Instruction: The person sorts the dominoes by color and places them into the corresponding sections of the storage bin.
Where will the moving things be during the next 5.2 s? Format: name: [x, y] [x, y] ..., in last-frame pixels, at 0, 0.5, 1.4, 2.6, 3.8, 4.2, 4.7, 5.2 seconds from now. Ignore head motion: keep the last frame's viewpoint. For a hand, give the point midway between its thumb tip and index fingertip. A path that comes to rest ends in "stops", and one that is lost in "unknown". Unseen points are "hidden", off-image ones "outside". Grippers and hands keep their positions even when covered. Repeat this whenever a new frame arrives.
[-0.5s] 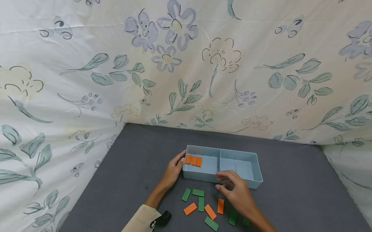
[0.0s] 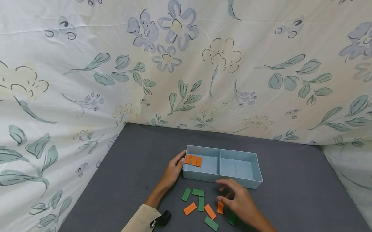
orange domino: [220, 207] [220, 207] [222, 205] [219, 199] [207, 178] [204, 171] [202, 167] [198, 163]
right hand: [217, 191] [219, 198] [220, 207] [217, 199] [207, 178] [204, 172] [203, 167] [198, 161]

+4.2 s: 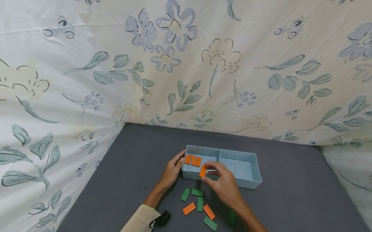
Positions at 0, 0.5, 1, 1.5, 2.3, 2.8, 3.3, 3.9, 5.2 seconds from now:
orange domino: [203, 171] [201, 167] [197, 164] [194, 161] [191, 163] [188, 165] [186, 167] stops
right hand: [203, 173] [202, 167] [198, 161] [195, 158] [190, 161] [188, 163] [189, 162] [192, 163] [200, 186]

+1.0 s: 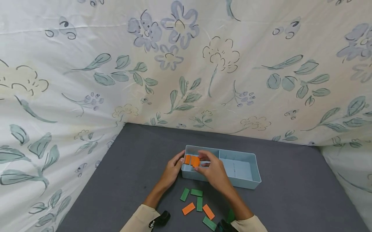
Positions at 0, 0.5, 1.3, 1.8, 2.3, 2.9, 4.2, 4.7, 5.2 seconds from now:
orange domino: [196, 163] [193, 161] [190, 163] [188, 165] [186, 167] stops
right hand: [197, 160] [194, 158] [190, 161] [188, 163] [189, 162] [192, 162] [199, 185] [202, 195] [204, 204]

